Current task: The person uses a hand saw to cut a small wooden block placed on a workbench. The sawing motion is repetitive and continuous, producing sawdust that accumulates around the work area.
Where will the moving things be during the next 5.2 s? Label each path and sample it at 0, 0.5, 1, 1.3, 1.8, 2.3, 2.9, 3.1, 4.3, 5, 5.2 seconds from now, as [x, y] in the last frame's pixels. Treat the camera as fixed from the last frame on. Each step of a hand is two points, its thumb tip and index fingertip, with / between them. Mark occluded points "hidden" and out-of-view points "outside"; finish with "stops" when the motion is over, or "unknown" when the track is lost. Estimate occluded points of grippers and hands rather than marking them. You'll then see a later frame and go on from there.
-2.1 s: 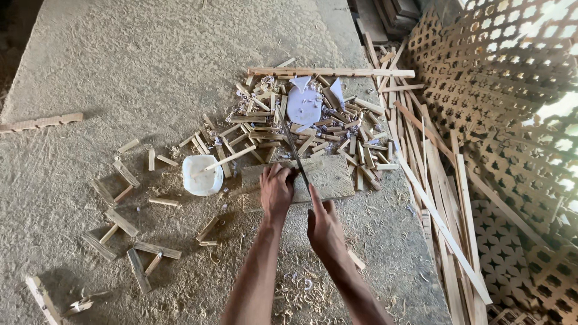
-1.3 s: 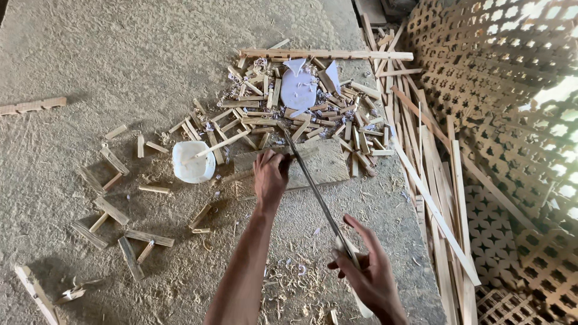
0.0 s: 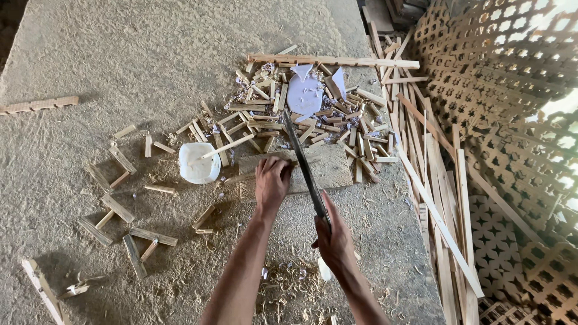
hand saw with white handle: [309, 181] [303, 175] [301, 169] [309, 190] [300, 169] [309, 186] [316, 170] [314, 170] [316, 183] stops
left hand: [293, 168]/[288, 165] [292, 167]/[288, 163] [292, 167]/[290, 165] [293, 168]/[288, 161] [295, 165]/[289, 162] [294, 167]/[289, 159] [301, 168]/[299, 159] [304, 164]/[301, 159] stops
right hand: [319, 217]/[327, 192] [312, 212]/[315, 189] [309, 212]/[307, 185] [321, 236]/[321, 210] [308, 207]/[312, 182] [318, 229]/[320, 201] [323, 208]/[328, 187] [318, 209]/[325, 184] [325, 226]/[327, 202] stops

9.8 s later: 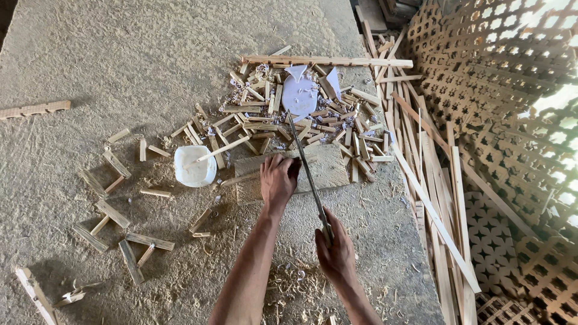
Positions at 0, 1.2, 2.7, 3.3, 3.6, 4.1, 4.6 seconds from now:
right hand: [320, 232]/[326, 212] [321, 230]/[326, 210] [321, 224]/[326, 203] [326, 235]/[330, 214] [326, 233]/[329, 210] [322, 219]/[327, 197] [324, 225]/[328, 202]

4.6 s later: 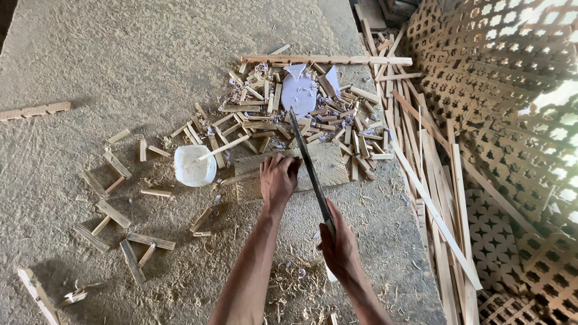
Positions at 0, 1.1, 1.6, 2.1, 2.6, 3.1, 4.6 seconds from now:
hand saw with white handle: [314, 179] [317, 187] [311, 175] [313, 184] [312, 183] [306, 171] [315, 191]
right hand: [325, 223]/[329, 201] [327, 236]/[330, 212] [321, 220]/[327, 197] [323, 230]/[325, 204] [323, 229]/[322, 202] [317, 217]/[312, 186] [327, 237]/[327, 211]

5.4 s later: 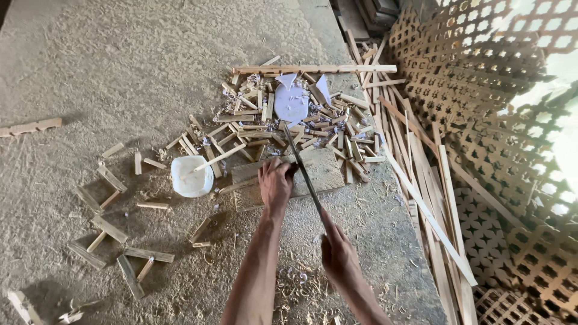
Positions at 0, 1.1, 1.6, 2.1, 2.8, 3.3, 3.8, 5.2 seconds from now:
hand saw with white handle: [312, 192] [321, 209] [319, 186] [306, 184] [301, 181] [299, 177] [303, 187] [298, 170]
left hand: [296, 170]/[289, 165] [296, 166]/[293, 162] [290, 169]/[289, 173] [288, 167]/[284, 164] [287, 167]/[283, 164] [289, 168]/[282, 172] [287, 167]/[282, 165] [284, 166]/[282, 167]
right hand: [325, 238]/[324, 210] [333, 253]/[342, 222] [329, 236]/[340, 205] [317, 222]/[322, 200] [314, 220]/[316, 198] [311, 219]/[309, 193] [316, 230]/[317, 205] [302, 212]/[302, 181]

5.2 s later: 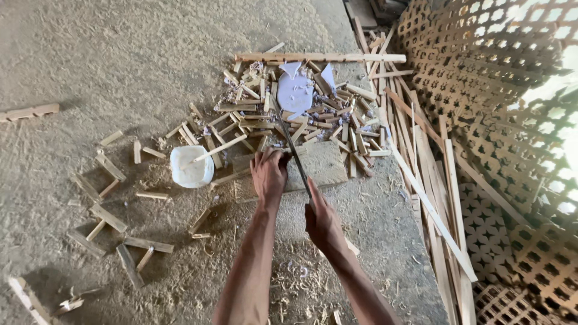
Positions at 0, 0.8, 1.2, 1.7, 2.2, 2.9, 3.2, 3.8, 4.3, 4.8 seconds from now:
hand saw with white handle: [299, 164] [308, 189] [294, 157] [313, 204] [322, 201] [327, 194] [316, 188] [306, 178] [309, 186] [300, 167]
right hand: [303, 208]/[303, 176] [320, 238]/[321, 211] [303, 199]/[306, 171] [324, 255]/[327, 225] [330, 245]/[335, 208] [340, 234]/[345, 195] [326, 228]/[330, 206] [318, 217]/[318, 192] [322, 235]/[324, 208] [313, 212]/[307, 183]

